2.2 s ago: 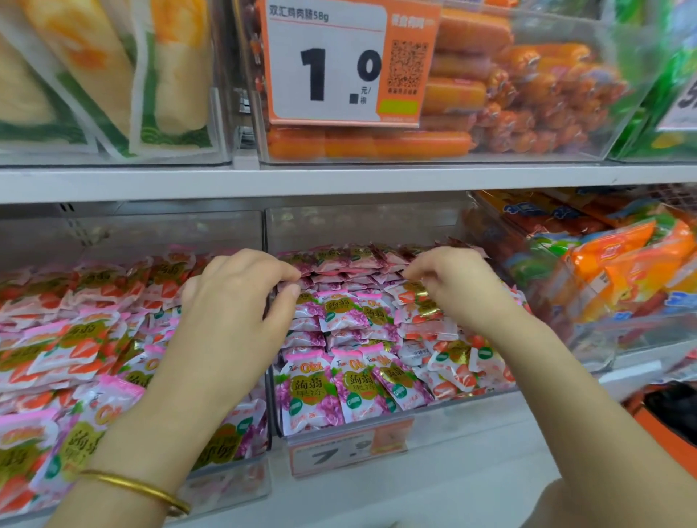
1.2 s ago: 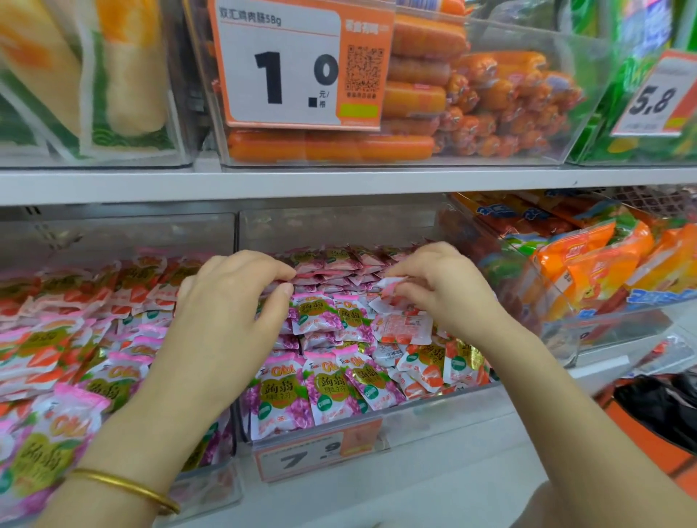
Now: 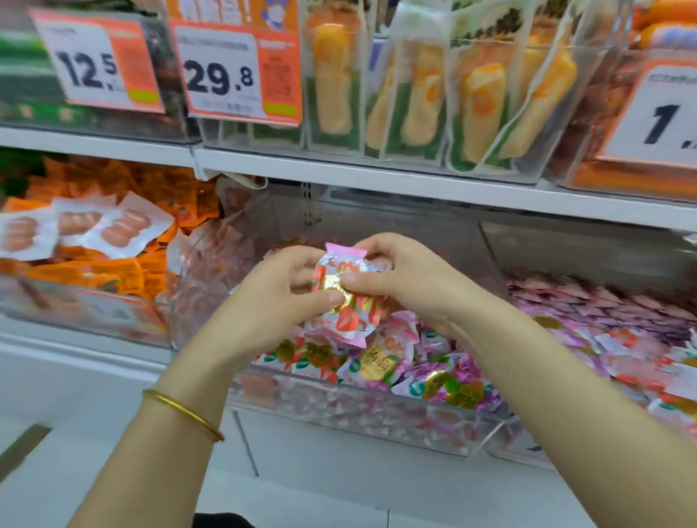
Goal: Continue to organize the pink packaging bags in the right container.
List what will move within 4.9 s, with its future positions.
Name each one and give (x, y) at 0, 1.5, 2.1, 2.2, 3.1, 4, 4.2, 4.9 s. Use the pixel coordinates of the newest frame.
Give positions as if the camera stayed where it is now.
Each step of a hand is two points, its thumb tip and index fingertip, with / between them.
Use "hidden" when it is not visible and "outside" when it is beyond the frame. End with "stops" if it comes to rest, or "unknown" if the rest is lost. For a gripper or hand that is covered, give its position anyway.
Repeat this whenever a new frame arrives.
pink strawberry jelly pouches: (346, 294) (274, 339) (271, 340) (255, 341) hidden hidden hidden hidden
pair of pink grape jelly pouches: hidden (434, 304) (434, 304) (434, 304) (405, 284) (479, 277) (564, 296) (593, 333)
left hand: (344, 294)/(347, 266) (231, 310)/(243, 281) (238, 312)/(250, 279) (241, 312)/(252, 280) (335, 304)/(339, 287) (450, 290)/(440, 277) (515, 294)/(527, 281) (528, 287)/(528, 270)
right hand: (338, 279)/(347, 260) (273, 324)/(270, 300) (276, 317)/(285, 312) (260, 339)/(274, 345) (402, 286)/(415, 273) (496, 265)/(503, 263) (583, 280)/(593, 277) (605, 303)/(613, 303)

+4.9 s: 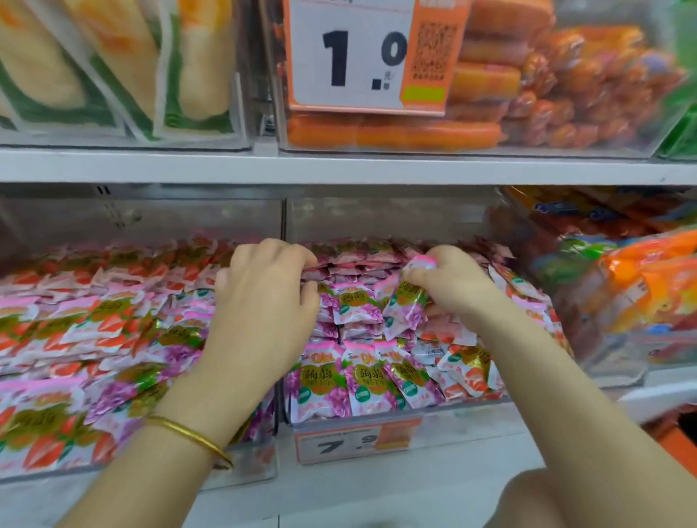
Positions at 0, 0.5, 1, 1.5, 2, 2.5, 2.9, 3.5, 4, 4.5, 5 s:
pair of pink grape jelly pouches: (407, 296) (405, 293) (394, 306) (395, 305) (395, 305) hidden hidden hidden hidden hidden hidden
pink strawberry jelly pouch: hidden hidden hidden hidden hidden hidden hidden (465, 261) (398, 285) (407, 300) (267, 274)
pink strawberry jelly pouch: hidden hidden hidden hidden hidden hidden hidden (474, 329) (453, 324) (456, 299) (311, 273)
left hand: (308, 270)/(314, 249) (301, 277)/(310, 256) (305, 273)/(312, 253) (305, 274)/(311, 256) (331, 288)/(344, 275) (413, 311)/(414, 299) (412, 314)/(421, 300) (421, 259)/(414, 257) (401, 277)/(370, 234) (413, 295)/(402, 264) (172, 269)/(186, 249)
right hand: (406, 265)/(418, 262) (396, 276)/(410, 244) (399, 314)/(395, 300) (420, 306)/(423, 285) (426, 297)/(409, 292) (433, 302)/(415, 299) (431, 304)/(428, 294) (473, 259)/(467, 251) (432, 342)/(462, 315) (442, 280)/(440, 284) (283, 262)/(280, 250)

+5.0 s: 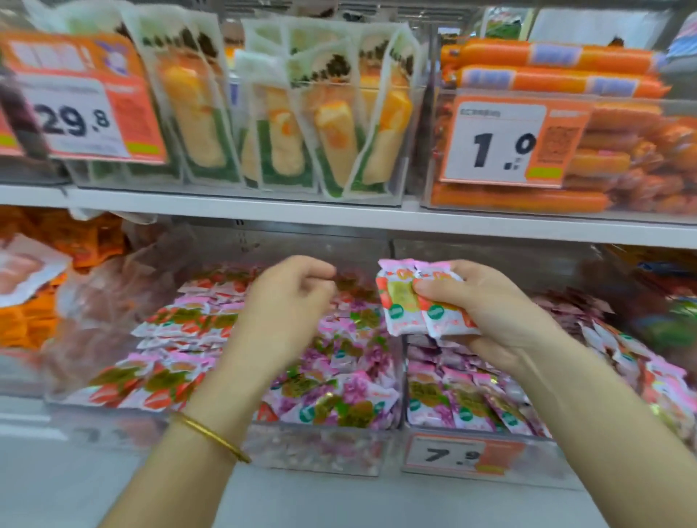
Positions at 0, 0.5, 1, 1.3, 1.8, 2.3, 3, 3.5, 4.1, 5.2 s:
pink strawberry jelly pouch: (401, 297) (225, 299) (177, 306) (209, 316) hidden hidden hidden hidden hidden hidden
pink strawberry jelly pouch: (442, 299) (245, 293) (196, 314) (240, 315) (240, 315) (240, 315) hidden hidden hidden hidden
pink grape jelly pouch: hidden hidden hidden hidden (285, 367) (271, 379) (293, 316) (492, 286) (484, 333) (439, 385)
pink grape jelly pouch: hidden hidden hidden (293, 346) (293, 346) (314, 362) (329, 320) (525, 296) (517, 335) (451, 390)
left hand: (329, 286)/(341, 273) (154, 309)/(166, 293) (158, 304)/(163, 282) (186, 300)/(197, 282) (219, 293)/(232, 276) (273, 357)/(267, 360) (295, 331)/(287, 320) (407, 302)/(409, 278) (414, 306)/(417, 286) (410, 303)/(416, 292)
right hand: (411, 290)/(407, 280) (237, 288)/(253, 287) (196, 287)/(218, 297) (294, 287)/(293, 288) (298, 369)/(298, 344) (318, 353)/(314, 339) (328, 283)/(338, 292) (511, 265)/(515, 266) (494, 306)/(500, 309) (435, 347)/(444, 349)

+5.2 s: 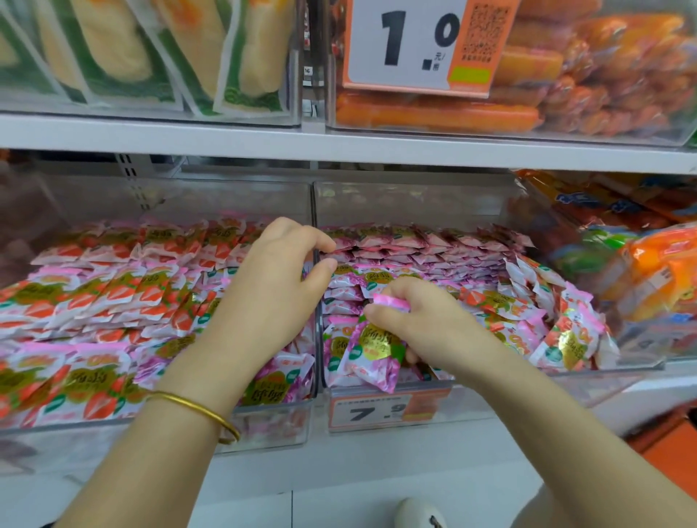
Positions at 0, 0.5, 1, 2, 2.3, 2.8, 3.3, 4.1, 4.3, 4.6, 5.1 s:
pink grape jelly pouch: (368, 340) (397, 346) hidden hidden hidden hidden hidden hidden hidden hidden hidden
pink grape jelly pouch: (378, 345) (403, 351) (401, 363) hidden hidden hidden hidden hidden hidden hidden hidden
pink grape jelly pouch: hidden hidden (262, 313) (253, 294) (253, 305) (263, 253) (443, 246) (467, 346) (478, 332) (466, 340) (424, 281)
pink grape jelly pouch: hidden hidden hidden (222, 335) (225, 339) (243, 298) (350, 293) (462, 345) (473, 334) (461, 341) (420, 284)
left hand: (330, 253)/(337, 240) (330, 248)/(337, 239) (252, 248)/(260, 257) (254, 265)/(242, 260) (247, 277)/(233, 243) (238, 228)/(230, 211) (352, 257)/(349, 218) (408, 269)/(437, 244) (396, 262)/(427, 237) (373, 245)/(406, 219) (338, 255)/(372, 236)
right hand: (362, 300)/(372, 301) (377, 337)/(398, 305) (341, 322)/(334, 313) (347, 287)/(337, 279) (345, 289)/(332, 280) (333, 270)/(324, 272) (456, 226)/(466, 220) (449, 314)/(468, 319) (457, 296)/(473, 304) (438, 310)/(454, 312) (408, 257)/(430, 235)

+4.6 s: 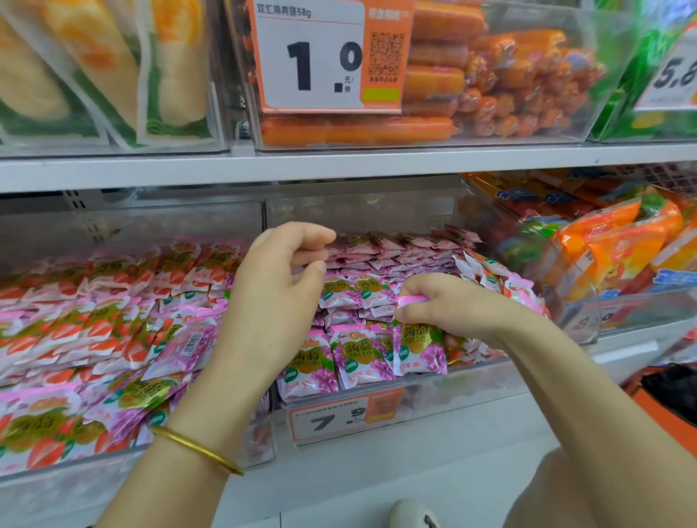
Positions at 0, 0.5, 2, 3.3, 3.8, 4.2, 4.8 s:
pink grape jelly pouch: (419, 337) (379, 285) hidden hidden hidden hidden hidden
pink grape jelly pouch: (415, 339) (376, 288) hidden hidden hidden hidden hidden
pink grape jelly pouch: hidden hidden hidden (319, 253) (340, 283) hidden hidden
left hand: (315, 257)/(341, 230) (286, 269)/(317, 248) (192, 303)/(205, 283) (264, 269)/(271, 230) (260, 265)/(270, 230) (198, 258)/(202, 220) (233, 313)/(215, 301)
right hand: (391, 311)/(406, 312) (360, 264)/(381, 241) (305, 269)/(276, 250) (301, 253)/(313, 255) (333, 266)/(342, 239) (293, 296)/(284, 277) (302, 254)/(278, 248)

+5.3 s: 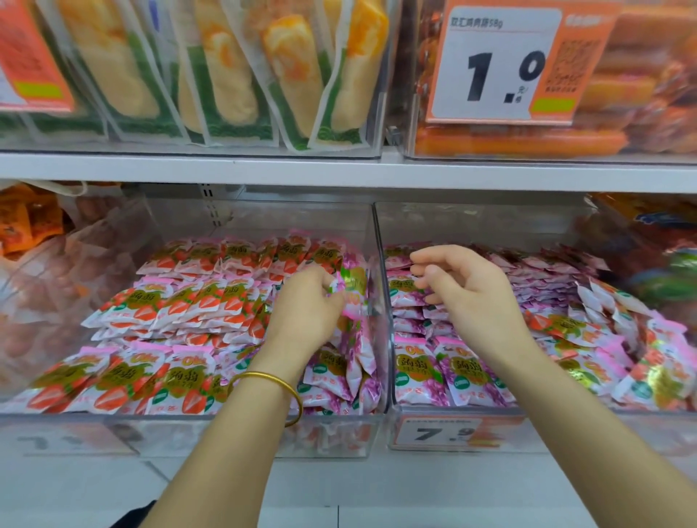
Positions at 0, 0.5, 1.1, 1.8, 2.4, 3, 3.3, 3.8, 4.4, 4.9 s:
pink grape jelly pouch: (351, 283) (401, 243) (521, 281) (466, 365) (463, 375) (474, 369) stops
pink grape jelly pouch: hidden (368, 299) (425, 316) (416, 365) (415, 366) (432, 367) stops
bunch of pink grape jelly pouches: hidden hidden hidden hidden hidden hidden hidden (402, 274) (590, 292) (583, 278)
left hand: (346, 285)/(333, 292) (374, 265)/(377, 258) (443, 292)/(452, 279) (447, 346)/(427, 337) (444, 357)/(436, 347) (323, 297)/(324, 297) (367, 323)/(340, 294) (392, 268)/(384, 242) (460, 276)/(482, 252) (490, 297)/(499, 270)
right hand: (430, 264)/(410, 255) (397, 269)/(405, 277) (522, 249)/(518, 246) (443, 340)/(460, 320) (436, 363)/(452, 347) (429, 288)/(420, 299) (412, 271)/(400, 272) (400, 263)/(385, 262) (555, 269)/(565, 284) (546, 250)/(570, 278)

